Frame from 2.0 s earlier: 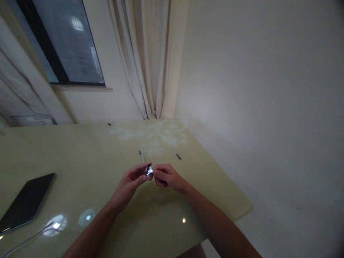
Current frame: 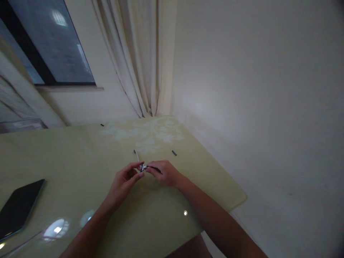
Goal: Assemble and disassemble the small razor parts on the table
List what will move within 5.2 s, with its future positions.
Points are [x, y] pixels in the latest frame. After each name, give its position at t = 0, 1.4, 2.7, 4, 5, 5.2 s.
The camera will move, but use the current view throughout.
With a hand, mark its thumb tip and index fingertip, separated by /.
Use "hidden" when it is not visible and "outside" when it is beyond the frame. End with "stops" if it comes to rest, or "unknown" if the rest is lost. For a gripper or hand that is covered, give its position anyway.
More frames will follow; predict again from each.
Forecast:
black and silver razor handle: [152, 168] [182, 153] stops
razor blade cartridge: [142, 168] [175, 144] stops
razor blade cartridge: [174, 153] hidden [154, 165] [150, 172] [141, 167] [141, 167]
white toothbrush with dark bristles: [138, 158] [148, 156] [168, 151] [159, 168] [148, 170] [149, 168]
left hand: [143, 172]/[143, 164] [145, 171]/[142, 178] [154, 169]/[151, 163] [149, 174]/[148, 172] [143, 170]/[144, 161] [143, 170]/[143, 161]
right hand: [146, 171]/[145, 173] [160, 150]/[159, 157] [162, 145]/[161, 155] [150, 169]/[152, 170] [149, 167]/[156, 176] [149, 167]/[157, 176]

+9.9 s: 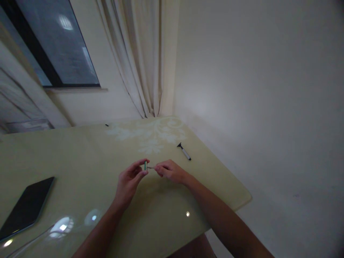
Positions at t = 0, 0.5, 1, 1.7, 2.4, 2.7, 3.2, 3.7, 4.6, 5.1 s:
black and silver razor handle: [185, 153] [185, 153] [185, 153] [185, 153] [185, 153] [185, 153] [183, 149] [173, 150] [136, 168] [136, 168]
razor blade cartridge: [179, 144] [179, 144] [179, 144] [179, 144] [179, 144] [179, 144] [179, 145] [168, 147] [132, 157] [132, 157]
razor blade cartridge: [146, 166] [145, 165] [147, 168] [162, 163] [173, 154] [174, 156] [144, 161] [129, 162] [125, 163] [122, 164]
white toothbrush with dark bristles: [155, 168] [153, 170] [153, 168] [189, 142] [188, 146] [188, 146] [191, 149] [194, 152] [190, 148] [147, 160]
left hand: [148, 170]/[147, 161] [147, 170]/[147, 160] [148, 171]/[147, 161] [164, 164]/[161, 159] [176, 156]/[173, 151] [176, 158]/[174, 153] [147, 162]/[145, 159] [129, 163]/[128, 160] [125, 166]/[125, 161] [123, 163]/[123, 162]
right hand: [154, 168]/[161, 177] [153, 170]/[159, 180] [155, 166]/[161, 176] [190, 142]/[186, 145] [189, 146]/[188, 148] [190, 144]/[190, 145] [183, 146]/[184, 147] [173, 152]/[173, 152] [191, 149]/[189, 146] [151, 163]/[148, 158]

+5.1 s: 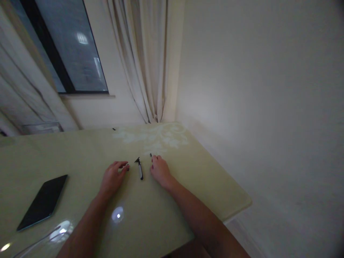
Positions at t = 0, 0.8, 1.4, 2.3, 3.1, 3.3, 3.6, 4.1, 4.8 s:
black and silver razor handle: [140, 170] [140, 170] [140, 170] [155, 171] [156, 171] [166, 160] [182, 149] [179, 151] [158, 169]
razor blade cartridge: [137, 159] [137, 160] [138, 159] [146, 160] [142, 164] [152, 167] [175, 162] [176, 160] [178, 158]
razor blade cartridge: [127, 166] [127, 167] [127, 167] [127, 167] [127, 167] [127, 167] [127, 167] [127, 167] [142, 166]
left hand: [129, 165]/[129, 164] [136, 168]/[136, 178] [138, 169]/[138, 170] [141, 165]/[142, 161] [141, 169]/[142, 163] [153, 172]/[151, 165] [173, 164]/[173, 161] [150, 167]/[148, 161] [144, 168]/[142, 160]
right hand: [155, 166]/[152, 162] [154, 165]/[154, 165] [151, 168]/[153, 170] [146, 162]/[145, 170] [148, 163]/[147, 173] [162, 149]/[159, 157] [183, 140]/[180, 144] [181, 141]/[179, 145] [147, 163]/[147, 168]

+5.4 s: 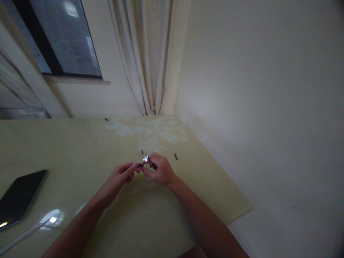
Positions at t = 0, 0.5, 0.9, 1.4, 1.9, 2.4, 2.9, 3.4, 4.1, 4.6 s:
black and silver razor handle: [151, 163] [153, 161] [146, 167] [146, 167] [145, 167] [148, 166] [167, 148] [185, 157] stops
razor blade cartridge: [141, 165] [137, 164] [137, 165] [138, 165] [139, 166] [140, 164] [160, 143] [180, 147] stops
white toothbrush with dark bristles: [146, 167] [146, 167] [146, 167] [146, 167] [146, 167] [146, 167] [146, 167] [141, 168] [180, 150] [194, 140]
left hand: [138, 164]/[140, 172] [137, 168]/[141, 161] [137, 169]/[141, 160] [138, 170]/[141, 159] [140, 171]/[143, 160] [140, 170]/[143, 158] [140, 165]/[142, 156] [146, 176]/[139, 178] [169, 160]/[166, 167] [172, 158]/[170, 155]
right hand: [141, 169]/[143, 167] [147, 163]/[144, 167] [142, 168]/[140, 177] [142, 168]/[139, 178] [143, 168]/[141, 179] [144, 167]/[143, 176] [161, 148]/[162, 149] [182, 150]/[183, 151] [171, 148]/[168, 155] [183, 140]/[181, 148]

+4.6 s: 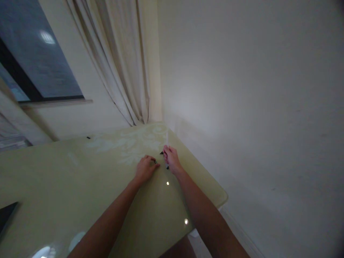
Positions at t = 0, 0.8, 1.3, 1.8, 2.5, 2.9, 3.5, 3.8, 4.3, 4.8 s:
razor blade cartridge: [155, 161] [140, 180] [133, 179] [124, 173] [126, 171] stops
white toothbrush with dark bristles: [167, 143] [130, 167] [126, 170] [123, 174] [132, 175] [132, 174] [132, 180] [132, 174] stops
left hand: [158, 164]/[156, 161] [139, 185]/[137, 181] [135, 182]/[134, 173] [128, 177]/[125, 170] [128, 174]/[127, 167] stops
right hand: [163, 145]/[164, 152] [137, 180]/[141, 181] [140, 169]/[140, 178] [141, 173]/[135, 168] [141, 171]/[138, 167] stops

